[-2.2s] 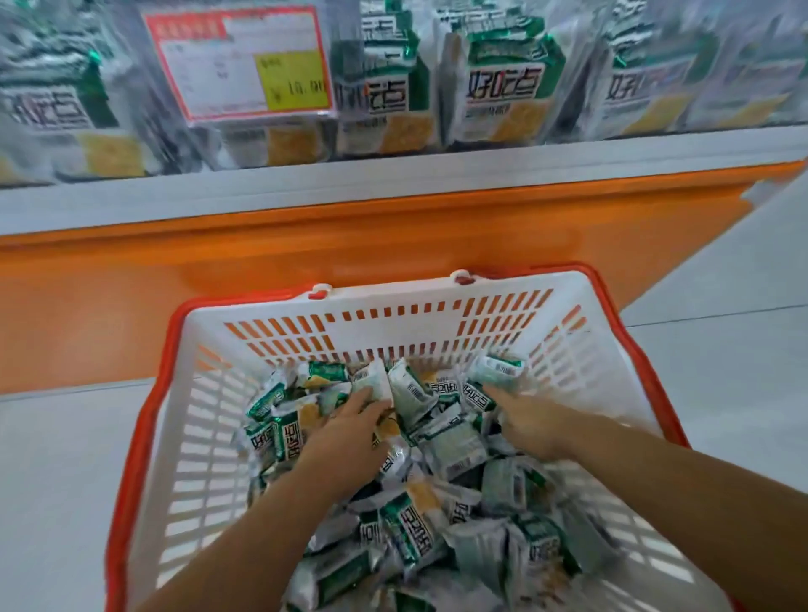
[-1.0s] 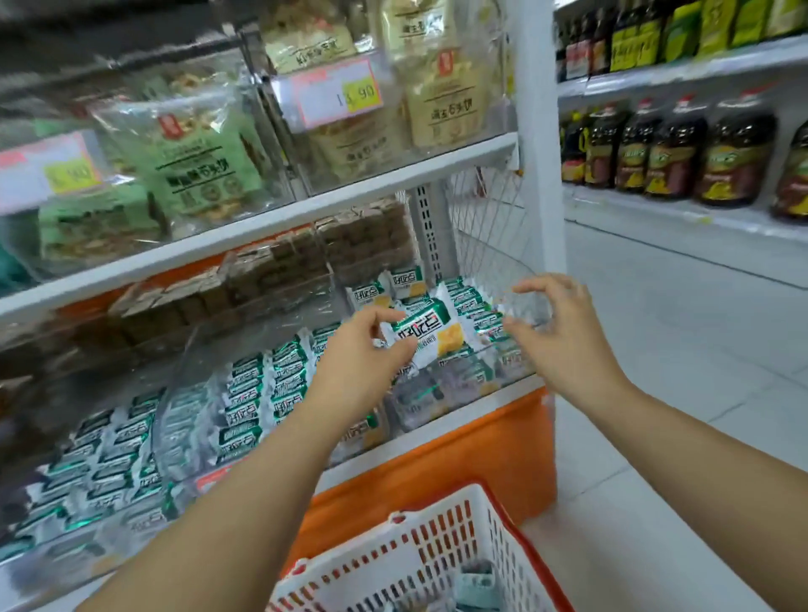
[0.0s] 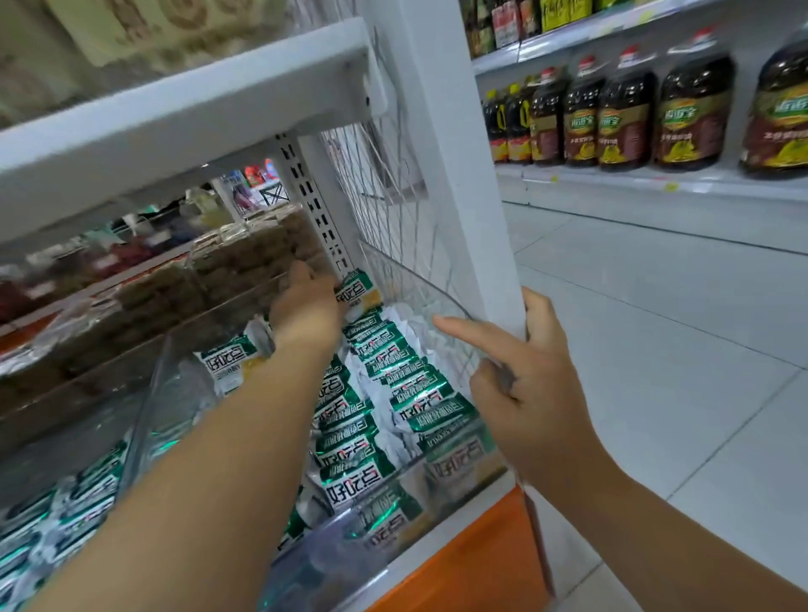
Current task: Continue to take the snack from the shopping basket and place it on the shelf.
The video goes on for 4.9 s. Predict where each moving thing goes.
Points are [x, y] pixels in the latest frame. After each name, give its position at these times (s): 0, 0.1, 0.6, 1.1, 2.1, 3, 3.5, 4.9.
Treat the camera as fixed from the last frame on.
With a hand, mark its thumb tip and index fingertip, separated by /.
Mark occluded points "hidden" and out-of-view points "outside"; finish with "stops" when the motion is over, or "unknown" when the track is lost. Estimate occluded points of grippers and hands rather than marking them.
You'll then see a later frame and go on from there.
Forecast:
green and white snack packet: [357, 294] [357, 294] [367, 328] [367, 328] [367, 328] [367, 328] hidden hidden
green and white snack packet: hidden hidden hidden hidden outside hidden [272, 438] [362, 303]
left hand: [340, 300]/[321, 280] [340, 305]/[324, 281] [302, 468]/[321, 432] outside outside unknown
right hand: [482, 361]/[438, 303] [485, 360]/[441, 303] [468, 443]/[443, 402] outside outside unknown

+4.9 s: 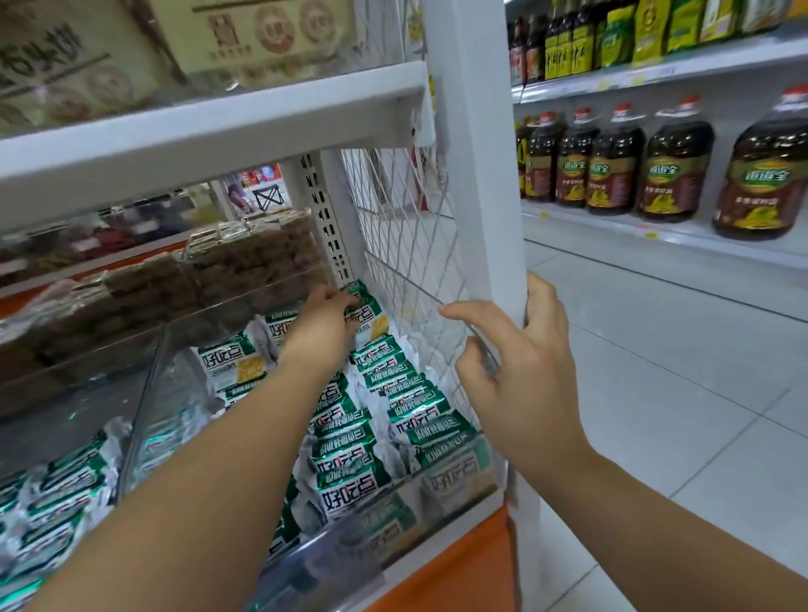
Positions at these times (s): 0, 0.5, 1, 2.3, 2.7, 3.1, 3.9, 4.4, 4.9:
green and white snack packet: hidden hidden hidden outside outside [214, 438] [306, 332] [298, 338] [298, 338]
left hand: [355, 316]/[353, 292] [336, 367]/[341, 333] outside outside unknown
right hand: [476, 341]/[446, 303] [488, 408]/[460, 375] outside outside outside [398, 522]/[383, 464] [401, 512]/[389, 464] outside outside

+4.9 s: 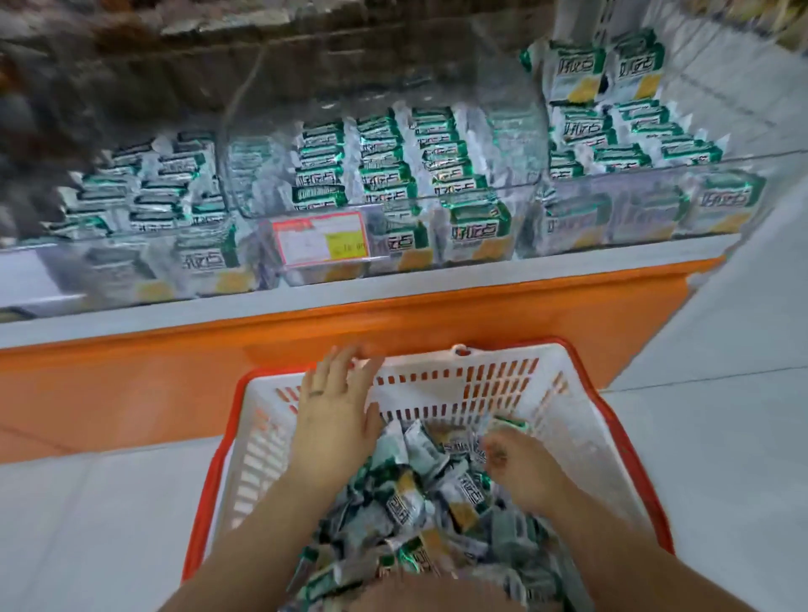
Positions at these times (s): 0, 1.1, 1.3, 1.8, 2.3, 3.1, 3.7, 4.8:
green and white snack packet: hidden [461, 397] [523, 366] [662, 49] [537, 56] [518, 73] stops
left hand: [372, 407]/[374, 362] [447, 395]/[464, 361] [518, 363]/[522, 332] [631, 56]/[628, 25] [532, 50]/[522, 34] [532, 18]/[530, 10] [390, 398]/[401, 379] [453, 416]/[456, 378]
right hand: [486, 459]/[475, 458] [463, 405]/[449, 368] [518, 362]/[503, 317] [687, 165]/[690, 126] [732, 150]/[681, 159] [676, 190]/[672, 162] [523, 455]/[513, 432] [479, 405]/[469, 372]

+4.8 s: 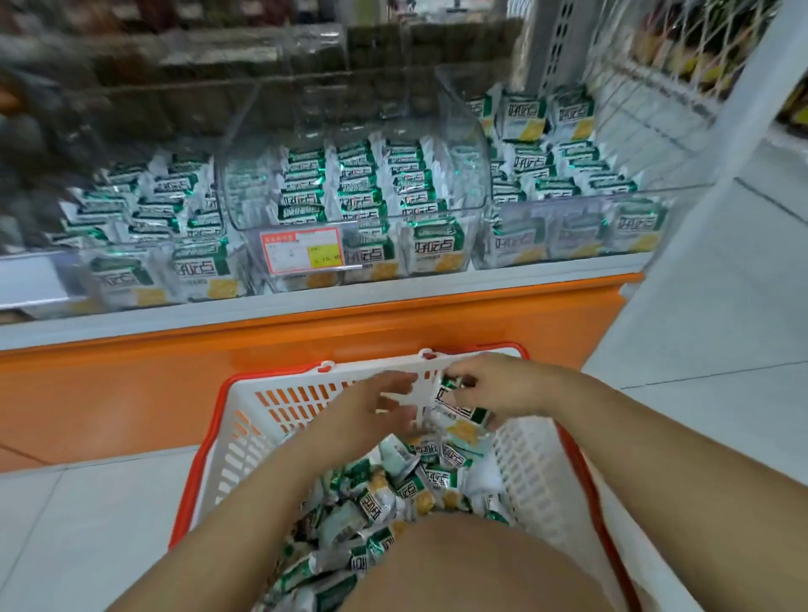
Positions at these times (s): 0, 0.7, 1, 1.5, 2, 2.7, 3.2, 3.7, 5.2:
green and white snack packet: [460, 411] [631, 175] [598, 122] [583, 123] stops
green and white snack packet: hidden hidden hidden hidden hidden hidden [394, 449] [380, 411] [557, 105]
left hand: [417, 403]/[421, 371] [612, 165]/[625, 140] [589, 113]/[585, 99] [575, 121]/[568, 106] [612, 121]/[623, 101] [322, 397]/[327, 361] [324, 410]/[324, 367] [332, 399]/[341, 374] [549, 105]/[547, 85]
right hand: [440, 394]/[433, 368] [675, 144]/[701, 101] [654, 209]/[677, 172] [648, 199]/[669, 166] [646, 224]/[672, 182] [429, 451]/[426, 437] [396, 462]/[402, 411] [384, 416]/[374, 378] [624, 205]/[628, 172]

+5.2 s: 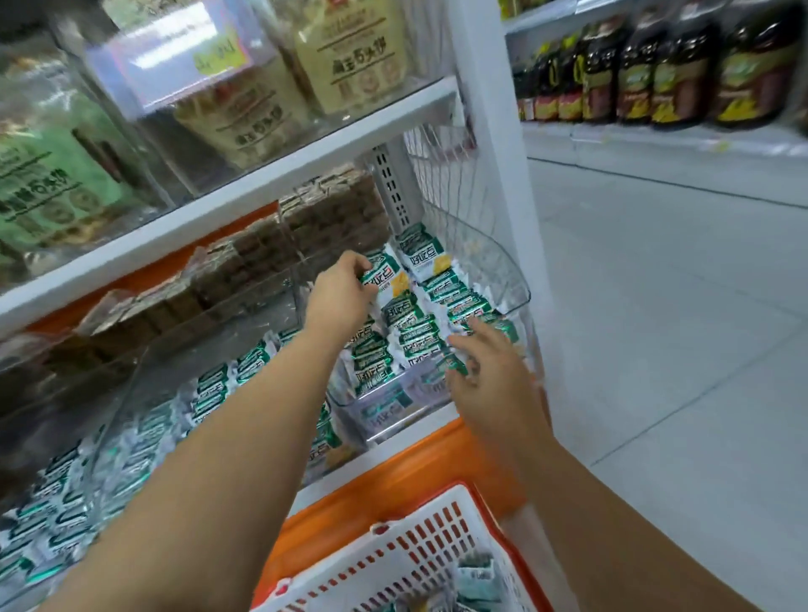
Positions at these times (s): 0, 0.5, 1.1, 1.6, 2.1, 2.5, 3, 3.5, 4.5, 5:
green and white snack packet: hidden hidden hidden outside outside outside [351, 367] [341, 298] [341, 305] [341, 305]
left hand: [374, 282]/[367, 266] [373, 282]/[380, 263] [325, 436]/[342, 417] outside/[279, 573] outside/[301, 580] [306, 595]/[309, 552] [307, 375]/[304, 339] [321, 348]/[314, 314] [266, 496]/[285, 471] outside/[287, 590]
right hand: [450, 362]/[447, 326] [457, 358]/[443, 326] [400, 461]/[390, 453] outside outside [402, 609]/[395, 573] [365, 363]/[354, 342] [348, 294]/[340, 279] [352, 444]/[347, 436] outside/[428, 599]

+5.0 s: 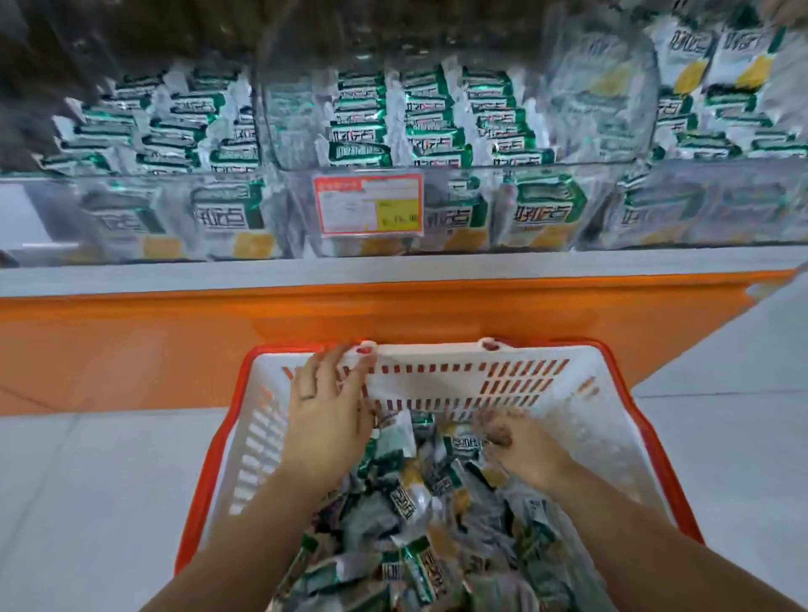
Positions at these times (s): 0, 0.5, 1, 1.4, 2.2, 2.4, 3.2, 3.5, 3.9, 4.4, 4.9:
green and white snack packet: [463, 444] [459, 442] [465, 401] [566, 313] outside outside [776, 75] [779, 73] [779, 73] hidden hidden
green and white snack packet: hidden hidden [494, 463] [494, 463] [494, 463] [494, 463] [494, 463] [494, 463] [494, 463] [494, 463] [475, 462]
left hand: [361, 402]/[362, 356] [360, 412]/[367, 357] [393, 381]/[402, 349] [524, 327]/[569, 249] outside outside [745, 86]/[759, 60] outside [480, 322]/[505, 305] [394, 409]/[396, 352] [399, 404]/[403, 351]
right hand: [485, 440]/[481, 428] [478, 471]/[469, 461] [472, 390]/[490, 410] [597, 304]/[622, 322] outside outside outside outside [565, 389]/[548, 377] [490, 465]/[510, 471] [474, 477]/[490, 483]

